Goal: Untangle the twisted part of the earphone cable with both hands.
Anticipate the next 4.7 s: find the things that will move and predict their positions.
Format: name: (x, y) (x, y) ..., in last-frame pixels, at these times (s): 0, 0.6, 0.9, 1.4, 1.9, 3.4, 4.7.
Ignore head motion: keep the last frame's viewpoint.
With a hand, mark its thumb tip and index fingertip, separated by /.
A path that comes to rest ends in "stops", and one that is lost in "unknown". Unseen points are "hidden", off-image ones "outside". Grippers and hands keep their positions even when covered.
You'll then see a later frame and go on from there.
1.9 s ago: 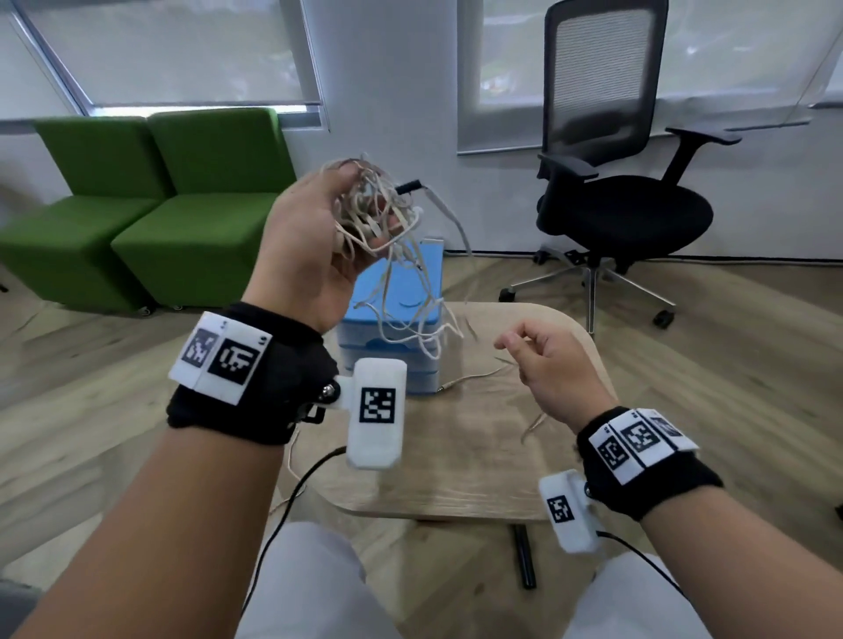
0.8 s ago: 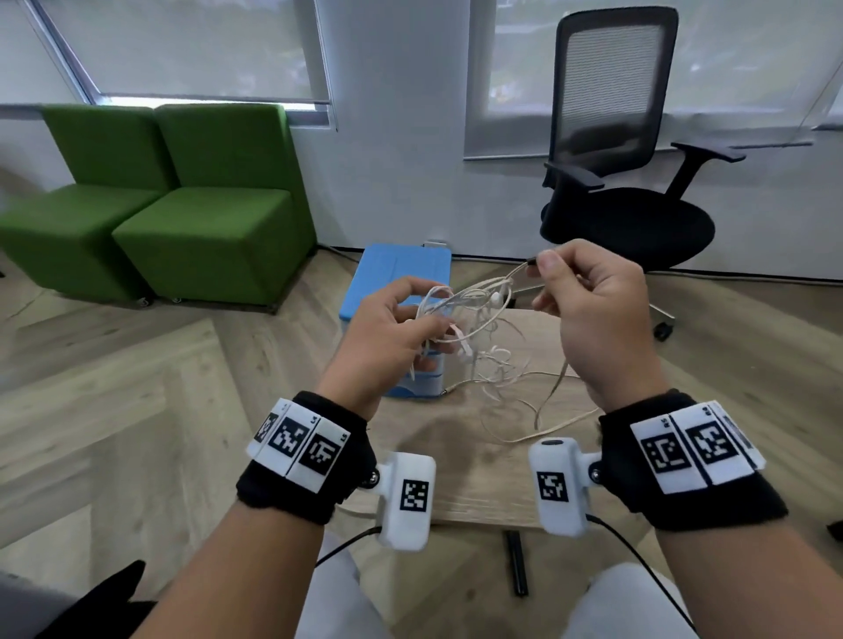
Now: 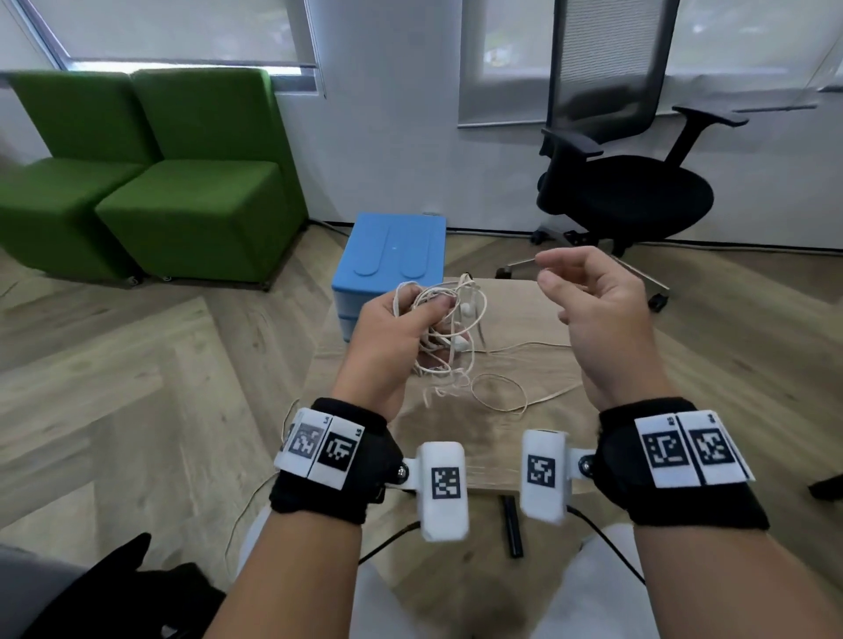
tangled white earphones: (447, 333) (455, 335) (460, 330) (463, 328) (464, 327) (467, 327) (464, 313)
left hand: (452, 305)/(451, 313) (457, 315)/(468, 303) (438, 341)/(456, 285) (437, 331)/(455, 266) (454, 316)/(460, 272) (462, 290)/(467, 253) (459, 256)/(468, 228)
right hand: (544, 273)/(537, 261) (468, 330)/(486, 340) (490, 316)/(495, 327) (483, 287)/(477, 273) (486, 255)/(495, 261) (484, 253)/(479, 259) (499, 277)/(487, 279)

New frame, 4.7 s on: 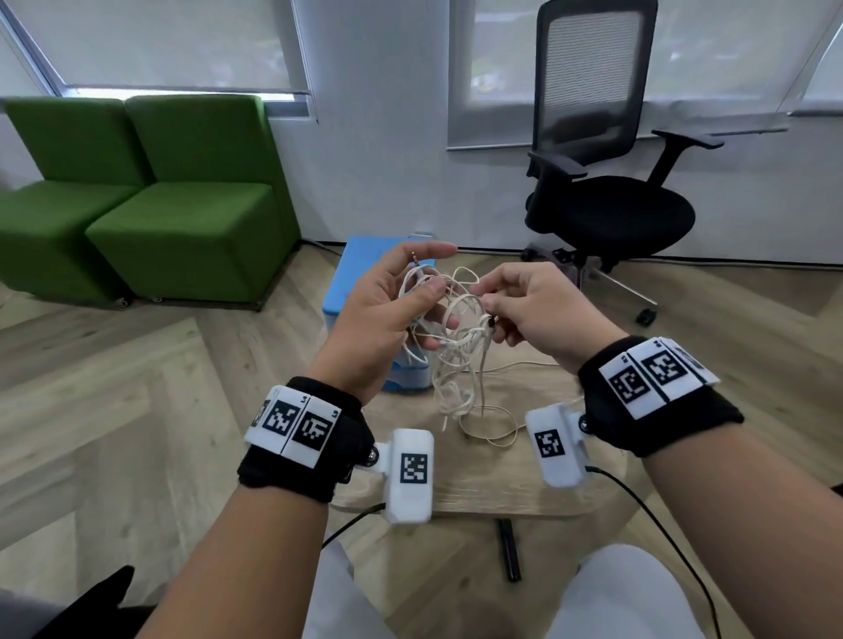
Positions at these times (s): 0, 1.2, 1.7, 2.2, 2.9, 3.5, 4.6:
tangled white earphones: (453, 336) (449, 339) (445, 349) (456, 346) (435, 338) (442, 343) (445, 349)
left hand: (446, 281)/(454, 253) (438, 290)/(446, 270) (439, 288)/(439, 272) (440, 292)/(446, 282) (432, 270)/(441, 255) (450, 301)/(456, 282) (461, 298)/(421, 312)
right hand: (487, 299)/(475, 301) (504, 252)/(511, 292) (433, 309)/(469, 323) (540, 173)/(487, 201) (492, 303)/(489, 315) (464, 297)/(462, 302) (488, 239)/(482, 249)

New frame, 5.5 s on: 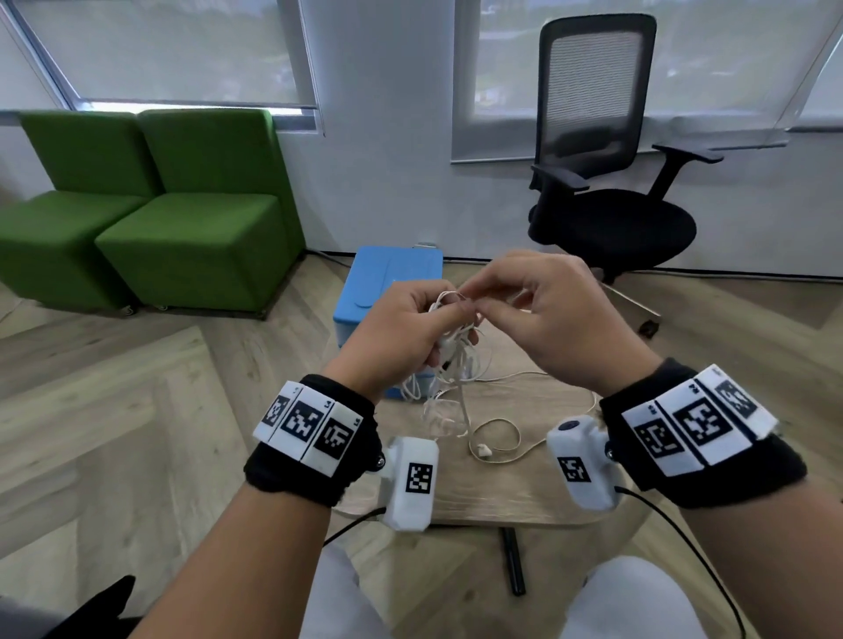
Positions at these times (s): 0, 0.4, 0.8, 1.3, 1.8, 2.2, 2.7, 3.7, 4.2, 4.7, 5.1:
tangled white earphones: (450, 348) (449, 350) (460, 342) (462, 342) (465, 344) (446, 340) (459, 333) (453, 323) (450, 325) (453, 327) (451, 316)
left hand: (472, 305)/(467, 326) (463, 308)/(457, 319) (467, 312)/(470, 313) (471, 304)/(471, 312) (474, 315)/(476, 321) (446, 288)/(453, 298) (463, 323)/(469, 292) (463, 296)/(458, 266) (455, 291)/(454, 253) (468, 309)/(469, 276) (448, 294)/(447, 259)
right hand: (476, 301)/(460, 292) (469, 320)/(474, 318) (530, 238)/(530, 249) (538, 220)/(546, 228) (537, 231)/(537, 239) (492, 333)/(482, 320) (497, 309)/(497, 314) (492, 279)/(491, 281) (475, 299)/(482, 310) (507, 269)/(511, 288) (482, 317)/(499, 278)

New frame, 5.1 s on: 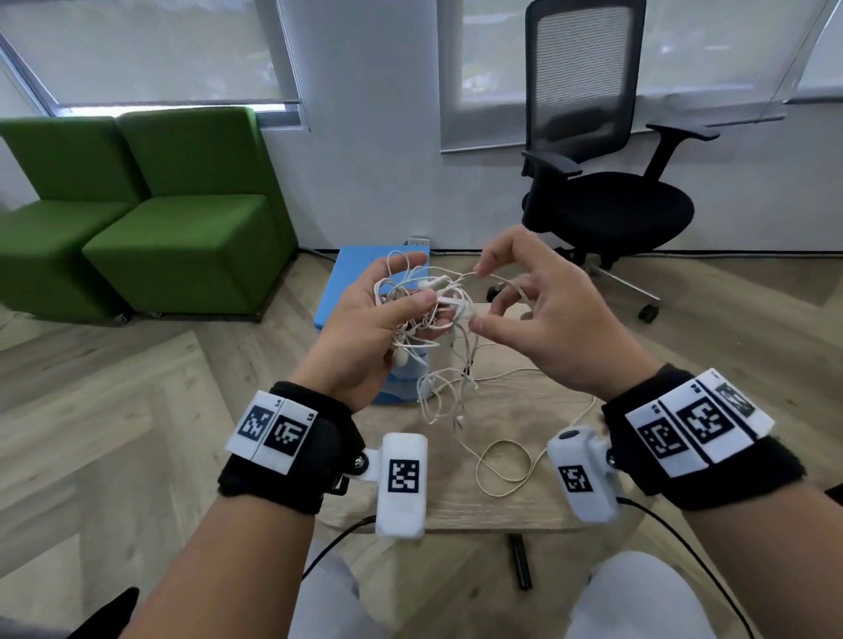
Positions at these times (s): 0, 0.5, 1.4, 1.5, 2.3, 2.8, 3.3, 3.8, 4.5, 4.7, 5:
tangled white earphones: (435, 319) (439, 314) (434, 308) (433, 313) (448, 332) (431, 325) (434, 318) (445, 324) (447, 336) stops
left hand: (431, 295)/(429, 258) (435, 315)/(429, 248) (452, 306)/(434, 260) (443, 302)/(430, 259) (438, 302)/(431, 275) (428, 305)/(431, 276) (422, 311)/(426, 258) (449, 296)/(449, 259) (448, 304)/(434, 278) (465, 330)/(444, 275) (458, 320)/(448, 293)
right hand: (467, 319)/(483, 277) (472, 293)/(480, 291) (447, 295)/(460, 295) (447, 295)/(451, 296) (466, 311)/(478, 307) (465, 307)/(460, 305) (453, 315)/(455, 312) (449, 322)/(455, 317) (483, 311)/(486, 313) (472, 312)/(485, 308) (476, 299)/(486, 294)

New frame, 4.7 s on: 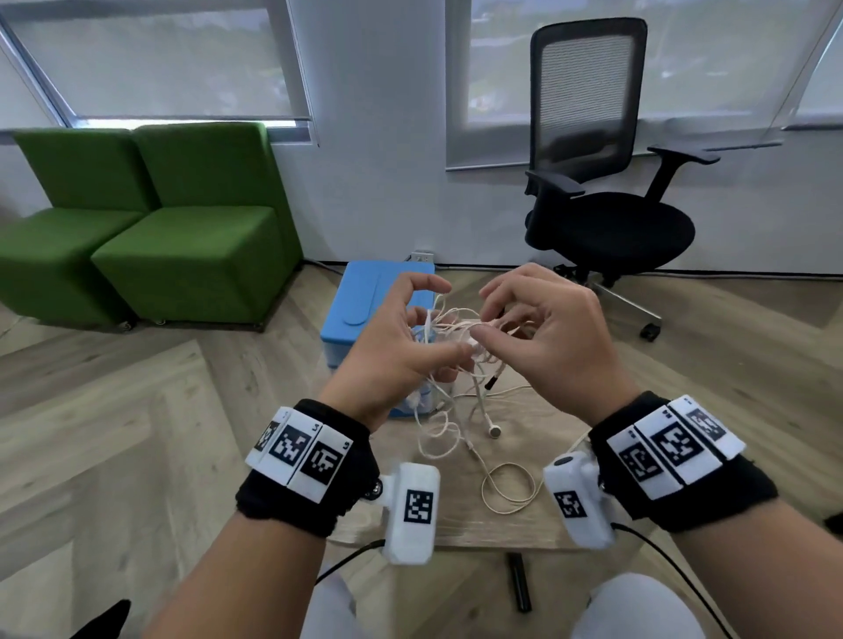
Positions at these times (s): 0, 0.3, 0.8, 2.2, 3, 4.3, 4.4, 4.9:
tangled white earphones: (452, 350) (454, 351) (451, 366) (434, 374) (445, 370) (443, 358) (436, 359) (426, 376)
left hand: (470, 347)/(450, 292) (463, 336)/(454, 310) (449, 339)/(447, 342) (431, 327)/(429, 339) (447, 327)/(447, 333) (459, 341)/(455, 311) (444, 346)/(445, 312) (425, 340)/(427, 317)
right hand: (477, 329)/(490, 325) (481, 317)/(491, 311) (499, 335)/(481, 342) (454, 332)/(448, 365) (457, 340)/(465, 366) (456, 319)/(447, 349) (455, 329)/(446, 357) (456, 284)/(449, 316)

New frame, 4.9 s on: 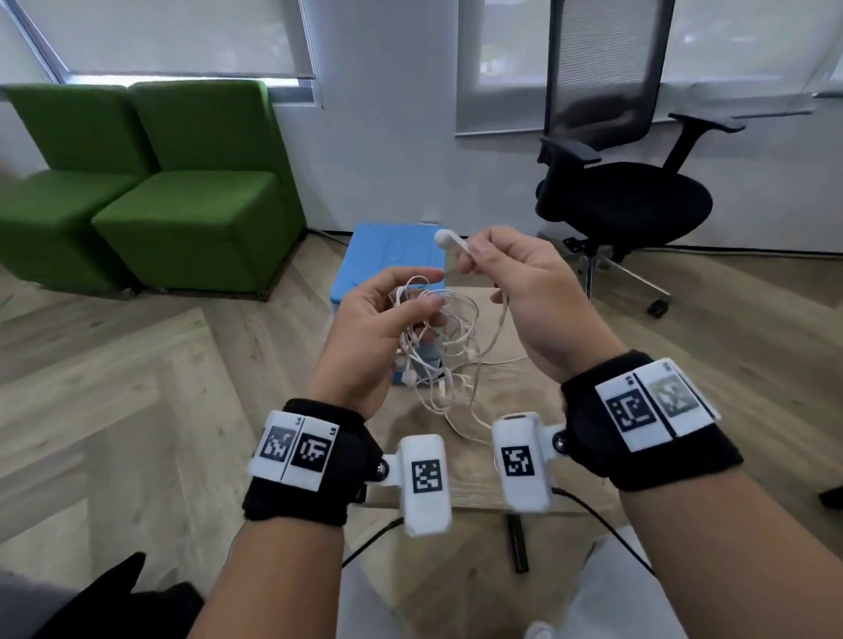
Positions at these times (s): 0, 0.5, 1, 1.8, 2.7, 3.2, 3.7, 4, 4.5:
tangled white earphones: (440, 337) (425, 327) (432, 310) (445, 329) (457, 326) (452, 335) (452, 337) (443, 330) (453, 327)
left hand: (439, 302)/(441, 277) (420, 275)/(416, 240) (420, 266)/(429, 226) (464, 287)/(467, 290) (465, 278)/(460, 266) (458, 295)/(476, 293) (484, 302)/(485, 292) (471, 284)/(477, 286) (467, 266)/(467, 280)
right hand: (473, 242)/(466, 274) (473, 305)/(462, 321) (472, 303)/(470, 293) (589, 174)/(584, 180) (513, 231)/(516, 243) (502, 249)/(505, 265) (505, 241)/(505, 259) (477, 255)/(485, 272) (506, 226)/(512, 256)

